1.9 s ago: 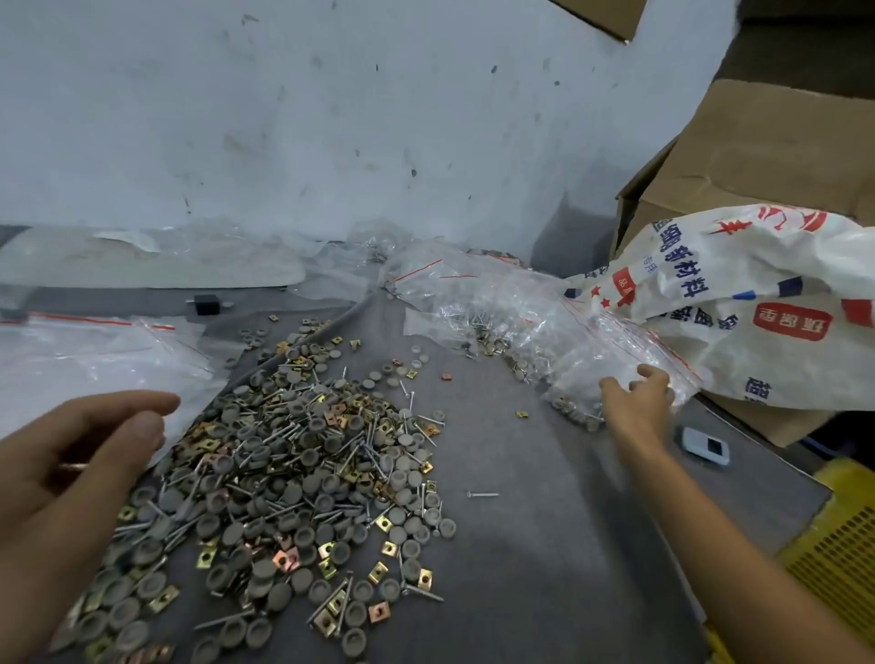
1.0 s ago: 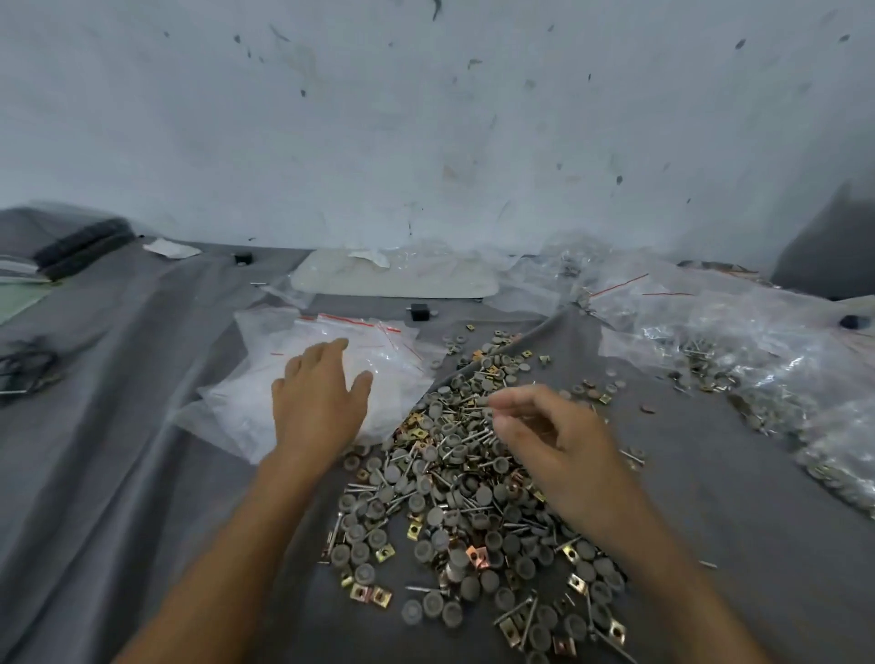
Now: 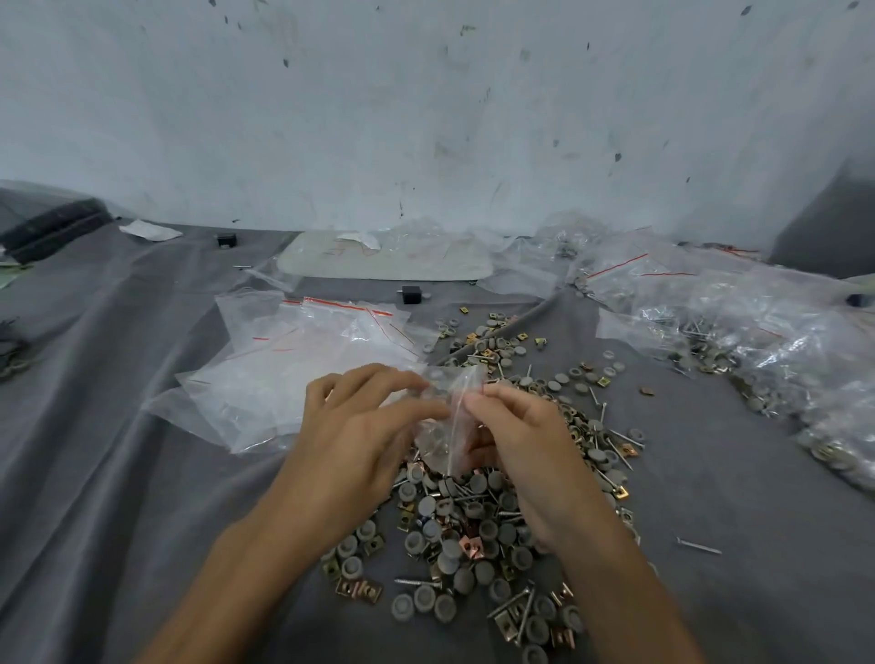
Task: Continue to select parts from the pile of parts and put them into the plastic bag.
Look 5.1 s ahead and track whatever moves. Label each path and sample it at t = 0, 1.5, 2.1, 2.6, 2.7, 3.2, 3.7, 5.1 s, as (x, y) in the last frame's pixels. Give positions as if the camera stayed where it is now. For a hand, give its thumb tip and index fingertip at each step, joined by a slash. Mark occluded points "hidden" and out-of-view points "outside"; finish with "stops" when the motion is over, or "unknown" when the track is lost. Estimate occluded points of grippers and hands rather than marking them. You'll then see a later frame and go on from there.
small clear zip bag with red strip: (448, 418) (417, 425) (456, 400) (441, 459) (428, 468) (452, 445) (448, 425) (560, 421)
left hand: (406, 431)/(443, 409) (371, 401)/(402, 370) (478, 466)/(455, 386) (421, 393)/(428, 375) (415, 392)/(409, 366) (420, 391)/(445, 416) (390, 456)/(437, 395) (494, 426)/(473, 403)
right hand: (465, 394)/(448, 421) (439, 410)/(442, 402) (472, 396)/(493, 380) (463, 424)/(474, 396) (470, 432)/(480, 382) (458, 420)/(472, 373) (458, 482)/(467, 367) (563, 401)/(553, 398)

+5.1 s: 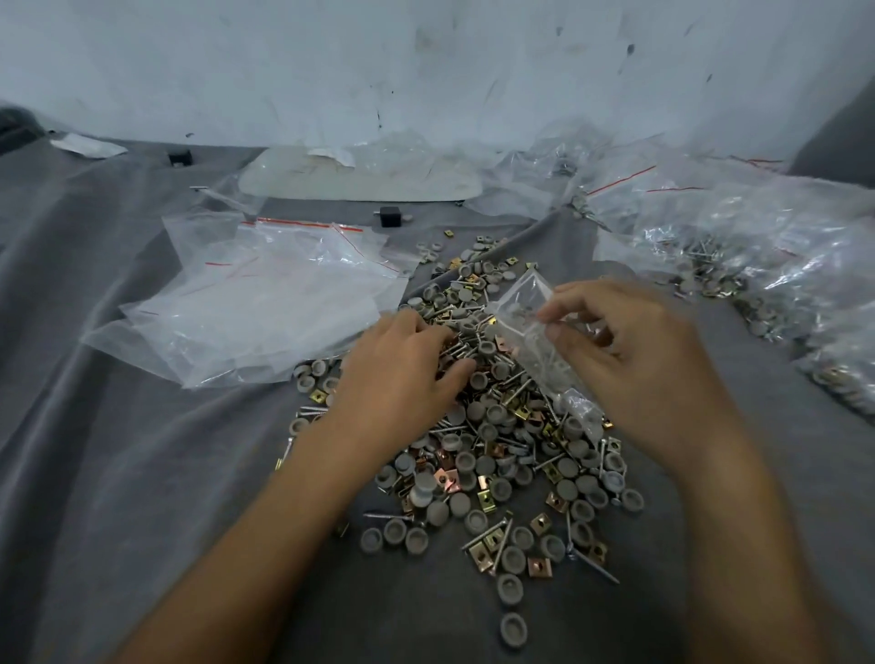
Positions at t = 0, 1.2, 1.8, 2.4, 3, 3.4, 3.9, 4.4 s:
small clear zip bag with red strip: (547, 345) (490, 361) (492, 356) (500, 353) (492, 360) stops
silver screw: hidden hidden hidden (418, 378) (454, 346) hidden hidden hidden
silver screw: hidden hidden hidden hidden hidden hidden (437, 373) (441, 330)
left hand: (475, 354)/(453, 330) (430, 344)/(442, 332) (407, 322)/(417, 303) (421, 378)/(427, 350) (439, 347)/(439, 343) (454, 379)/(422, 365) (435, 371)/(430, 365) (434, 333)/(439, 326)
right hand: (551, 323)/(540, 320) (495, 353)/(491, 346) (498, 348)/(492, 344) (506, 344)/(502, 337) (492, 360)/(489, 355) (502, 351)/(497, 344) (501, 351)/(497, 346) (497, 353)/(493, 351)

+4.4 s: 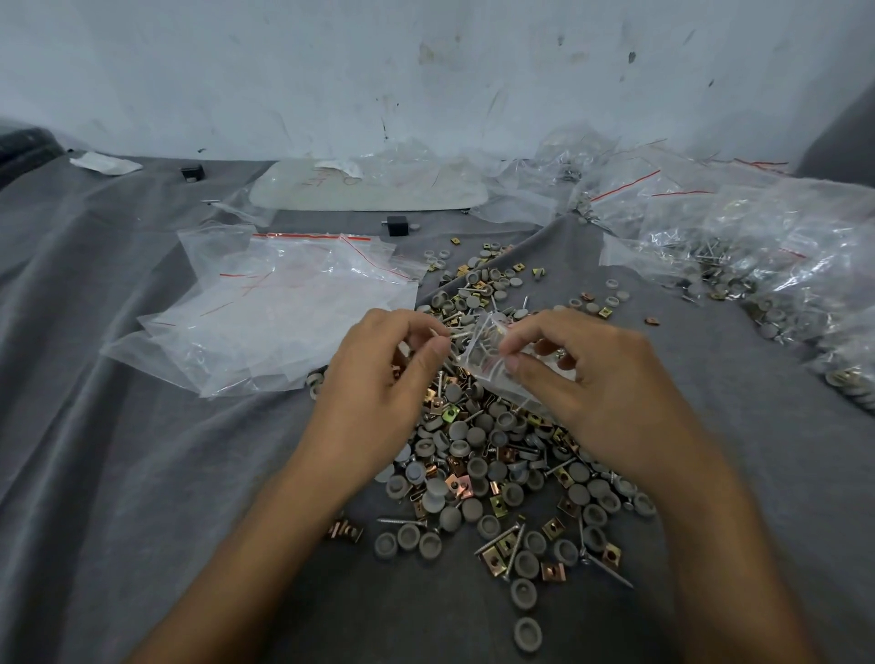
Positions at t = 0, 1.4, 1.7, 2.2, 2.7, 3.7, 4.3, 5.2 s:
left hand: (444, 340)/(449, 333) (434, 355)/(438, 352) (452, 352)/(469, 324) (457, 384)/(449, 377) (407, 333)/(409, 339) (463, 398)/(442, 374) (432, 362)/(423, 375) (462, 361)/(463, 330)
right hand: (506, 359)/(502, 357) (513, 354)/(507, 352) (503, 361)/(497, 357) (516, 348)/(509, 344) (515, 352)/(508, 348) (518, 350)/(511, 345) (516, 352)/(510, 348) (492, 375)/(486, 369)

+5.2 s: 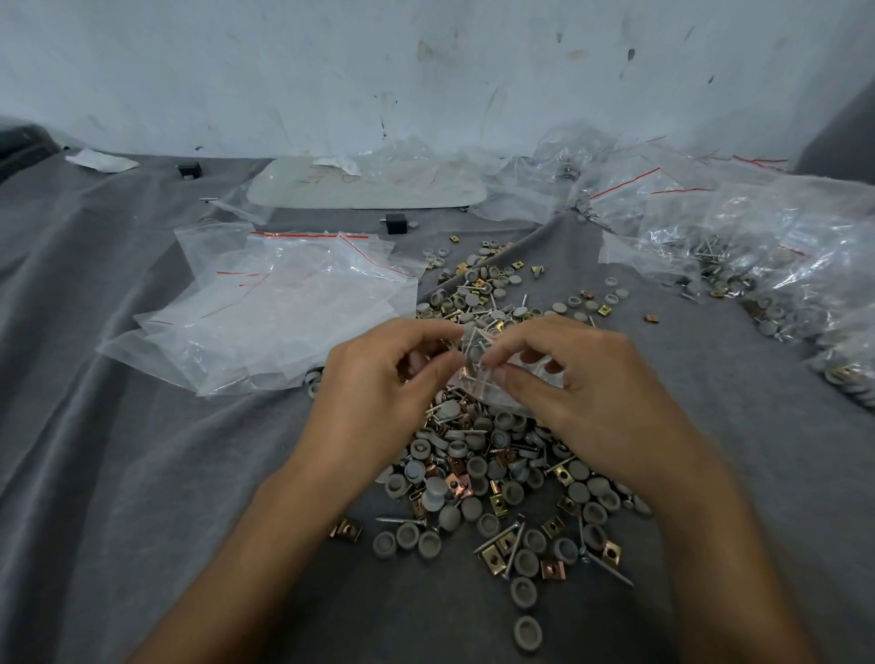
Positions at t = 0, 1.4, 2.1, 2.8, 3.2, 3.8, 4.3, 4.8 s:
small clear zip bag with red strip: (491, 372) (625, 314) (553, 338) (500, 360) (498, 364) (499, 371) (524, 348) (539, 342)
left hand: (461, 359)/(463, 327) (549, 433)/(558, 402) (437, 365)/(454, 341) (411, 342)/(427, 318) (432, 342)/(439, 325) (481, 372)/(495, 326) (524, 425)/(505, 404) (458, 345)/(462, 351)
right hand: (492, 372)/(485, 366) (665, 287)/(627, 278) (571, 337)/(562, 339) (518, 361)/(510, 361) (517, 365)/(506, 367) (513, 365)/(503, 370) (544, 342)/(532, 343) (561, 334)/(552, 333)

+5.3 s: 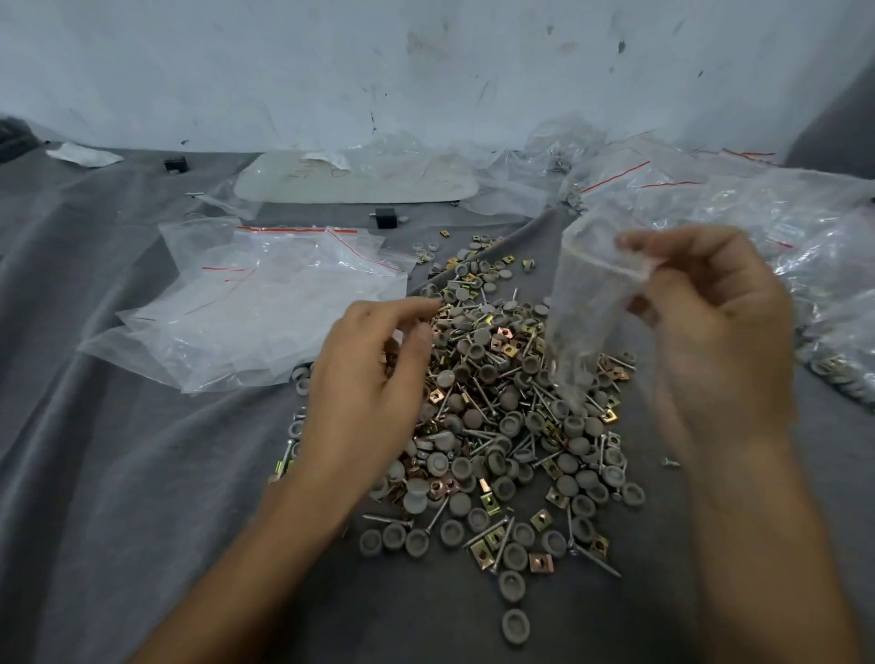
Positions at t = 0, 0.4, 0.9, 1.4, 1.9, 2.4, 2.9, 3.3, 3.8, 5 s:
small clear zip bag with red strip: (589, 304) (648, 298) (578, 334) (585, 331) (583, 335) (544, 347) (498, 359) (484, 370) stops
gray plastic caps: hidden hidden hidden hidden hidden hidden (409, 345) (407, 336) (433, 327) hidden
left hand: (424, 326)/(438, 304) (386, 332)/(399, 328) (445, 416)/(424, 389) (442, 404)/(442, 374) (433, 385)/(452, 368) (444, 403)/(452, 369) (407, 349)/(417, 348) (404, 342)/(414, 339) (430, 336)/(441, 328) (453, 364)/(481, 334)
right hand: (630, 268)/(649, 249) (690, 249)/(736, 252) (605, 293)/(589, 287) (615, 294)/(610, 277) (612, 297)/(608, 280) (564, 311)/(553, 304) (524, 340)/(506, 341) (510, 356)/(487, 363) (518, 359)/(492, 363) (507, 356)/(488, 365)

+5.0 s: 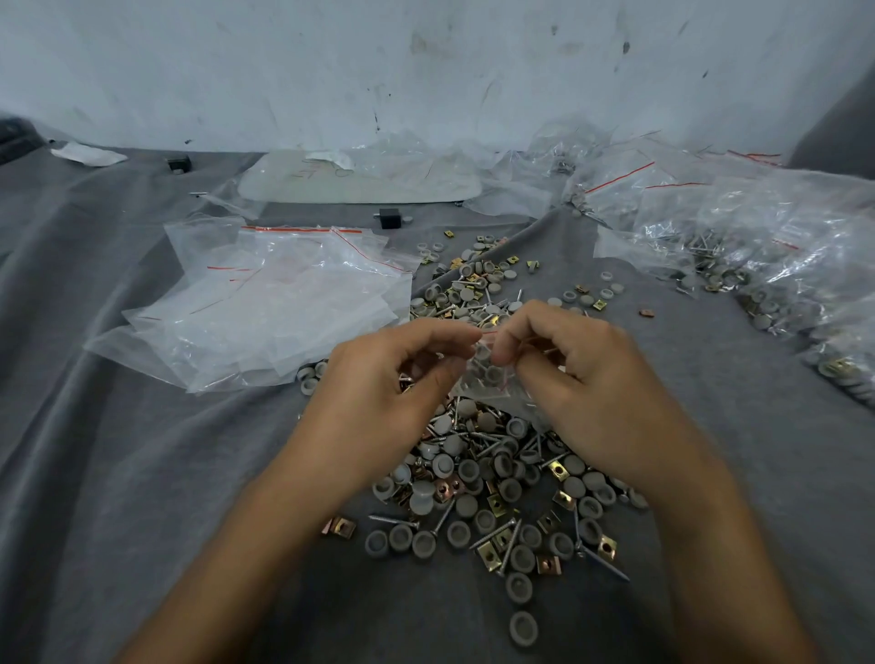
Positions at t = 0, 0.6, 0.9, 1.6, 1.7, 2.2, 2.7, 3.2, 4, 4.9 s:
small clear zip bag with red strip: (491, 372) (501, 364) (501, 367) (499, 373) (500, 373) (502, 371) (516, 353) (511, 355) (499, 367) (501, 427)
gray plastic caps: hidden hidden hidden hidden hidden hidden hidden (427, 395) (442, 360) hidden
left hand: (460, 364)/(488, 334) (414, 360)/(429, 343) (421, 426)/(402, 412) (476, 361)/(480, 344) (472, 356)/(477, 341) (470, 351)/(486, 314) (486, 458)/(449, 414) (455, 404)/(456, 388) (473, 369)/(477, 330) (492, 355)/(500, 334)
right hand: (514, 357)/(496, 366) (531, 347)/(510, 355) (533, 347)/(511, 358) (520, 353)/(501, 361) (521, 353)/(502, 361) (521, 350)/(503, 360) (546, 333)/(526, 338) (539, 339)/(520, 346) (523, 354)/(504, 363) (556, 335)/(563, 346)

